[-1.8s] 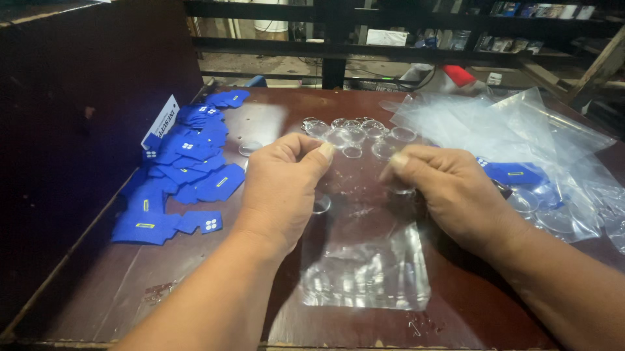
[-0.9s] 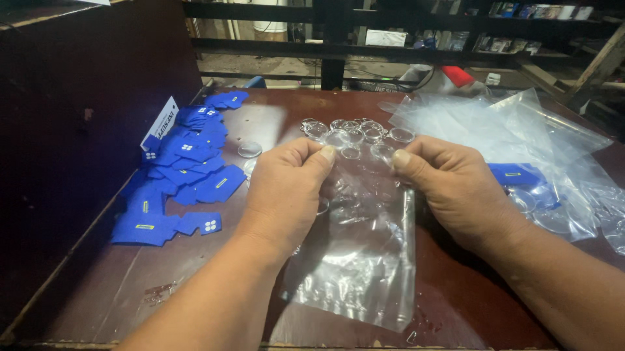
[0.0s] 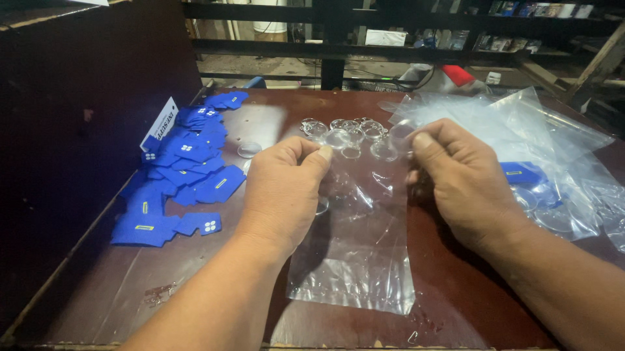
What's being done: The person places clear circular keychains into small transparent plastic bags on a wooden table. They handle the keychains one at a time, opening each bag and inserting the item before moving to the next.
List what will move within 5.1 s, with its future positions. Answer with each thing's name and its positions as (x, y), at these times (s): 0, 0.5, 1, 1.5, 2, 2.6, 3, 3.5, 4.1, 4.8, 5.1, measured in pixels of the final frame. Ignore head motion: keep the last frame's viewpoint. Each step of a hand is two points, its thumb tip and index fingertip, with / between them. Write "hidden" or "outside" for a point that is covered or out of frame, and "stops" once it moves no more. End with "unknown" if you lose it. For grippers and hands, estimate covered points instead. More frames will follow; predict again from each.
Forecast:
clear circular keychain: (404, 142) (377, 140) (384, 129) (382, 138) (377, 150) (389, 183) (426, 228) (426, 228) (404, 218) (428, 193) (421, 196)
right hand: (415, 139)/(405, 151) (381, 132)/(376, 149) (388, 120)/(376, 124) (395, 133)/(378, 127) (384, 137)/(370, 148) (371, 136)/(358, 136) (405, 176)/(393, 173) (436, 235)/(390, 219) (393, 235)/(391, 211) (425, 203)/(420, 179) (425, 211)/(413, 177)

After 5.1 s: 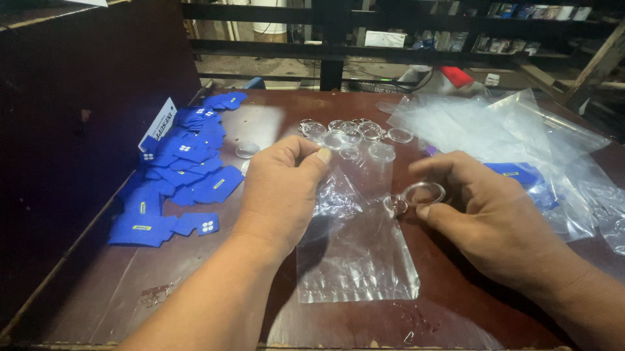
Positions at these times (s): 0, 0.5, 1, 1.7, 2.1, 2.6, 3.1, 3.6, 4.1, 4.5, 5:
small transparent plastic bag: (356, 226) (355, 227) (356, 226) (355, 235) (352, 237) (359, 238) (363, 237) (355, 242) (353, 241) (358, 233) (357, 231)
clear circular keychain: (418, 196) (440, 197) (445, 168) (369, 128) (378, 147) (374, 147) (373, 148) (374, 159) (376, 168) (396, 210) (396, 210)
right hand: (422, 212)/(410, 178) (427, 202)/(429, 200) (443, 176)/(433, 176) (373, 129)/(367, 141) (378, 138)/(375, 151) (370, 145)/(376, 161) (370, 149)/(361, 139) (374, 154)/(355, 142) (368, 154)/(360, 126) (412, 127)/(397, 110) (387, 228)/(385, 203)

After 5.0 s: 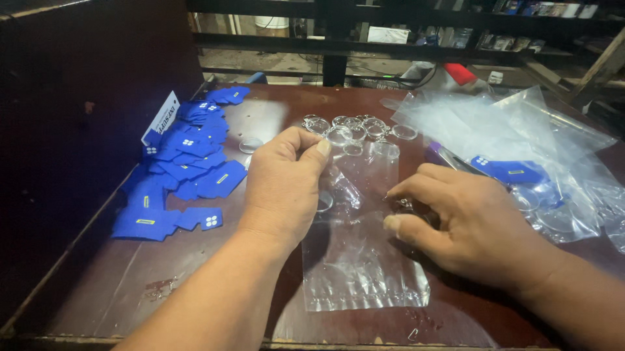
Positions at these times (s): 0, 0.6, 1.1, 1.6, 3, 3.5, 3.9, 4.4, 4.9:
clear circular keychain: (403, 208) (403, 206) (398, 212) (401, 214) (426, 170) (363, 133) (359, 140) (368, 179) (366, 186)
left hand: (326, 145)/(328, 159) (328, 144)/(329, 160) (333, 147)/(335, 155) (328, 155)/(331, 150) (326, 156)/(330, 152) (336, 157)/(337, 151) (337, 148)/(333, 160) (336, 149)/(331, 162) (329, 149)/(330, 158)
right hand: (392, 225)/(391, 201) (397, 215)/(398, 203) (393, 219)/(398, 204) (390, 231)/(408, 206) (421, 180)/(420, 166) (363, 128)/(362, 130) (360, 138)/(359, 139) (364, 128)/(357, 125) (375, 226)/(365, 205)

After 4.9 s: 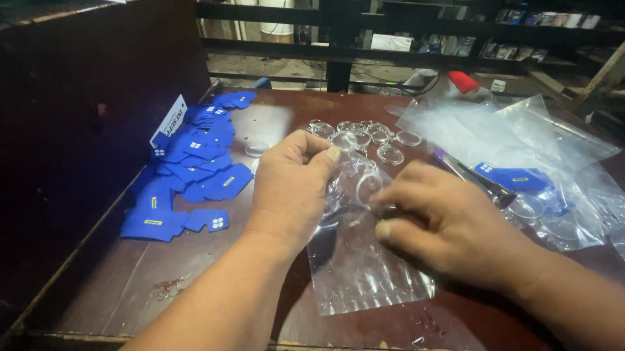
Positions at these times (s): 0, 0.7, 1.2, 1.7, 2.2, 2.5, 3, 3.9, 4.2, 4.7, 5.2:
clear circular keychain: (371, 190) (385, 198) (387, 199) (403, 202) (414, 201) (429, 187) (439, 193) (427, 174) (430, 177) (429, 164) (405, 113)
right hand: (380, 230)/(370, 209) (387, 215)/(384, 207) (389, 213)/(378, 198) (405, 212)/(391, 195) (397, 214)/(415, 198) (411, 189)/(420, 187) (430, 196)/(432, 201) (428, 184)/(425, 182) (436, 192)/(439, 196) (431, 167)/(426, 161) (412, 106)/(399, 117)

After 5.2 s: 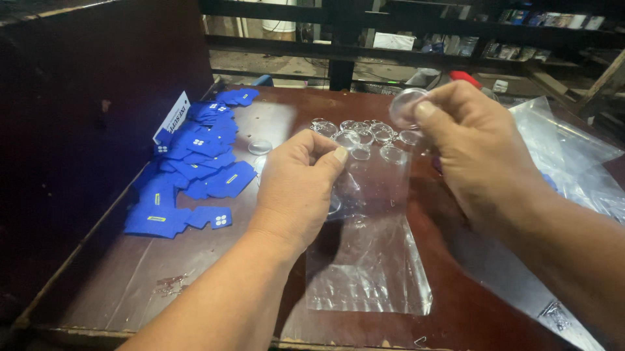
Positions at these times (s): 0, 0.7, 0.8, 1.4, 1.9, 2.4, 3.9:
clear circular keychain: (411, 111) (383, 154) (387, 146) (365, 208) (365, 208) (375, 202) (424, 169)
left hand: (343, 153)/(342, 163) (343, 152)/(342, 162) (344, 152)/(342, 163) (339, 150)/(339, 158) (334, 146)/(334, 157) (339, 142)/(336, 152) (340, 153)/(343, 154)
right hand: (418, 104)/(404, 115) (383, 150)/(375, 152) (388, 139)/(383, 141) (403, 143)/(394, 142) (374, 192)/(367, 182) (368, 211)/(360, 193) (416, 167)/(416, 167)

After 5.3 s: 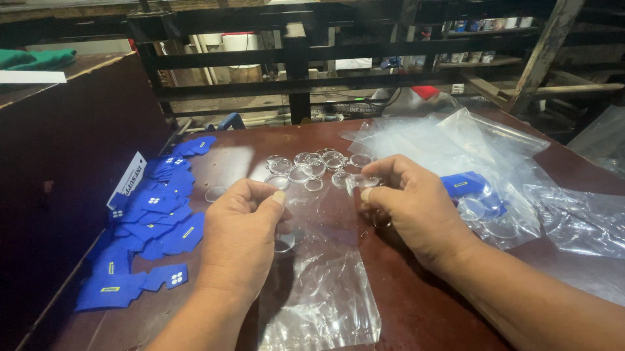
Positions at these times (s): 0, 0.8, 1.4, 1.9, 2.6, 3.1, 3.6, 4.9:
clear circular keychain: (369, 188) (361, 194) (359, 181) (319, 180) (332, 189) (367, 251) (361, 240) (372, 214)
right hand: (368, 198)/(360, 180) (362, 195)/(358, 177) (362, 183)/(354, 193) (319, 182)/(316, 189) (330, 183)/(323, 183) (369, 190)/(354, 184) (345, 252)/(352, 228) (369, 225)/(367, 226)

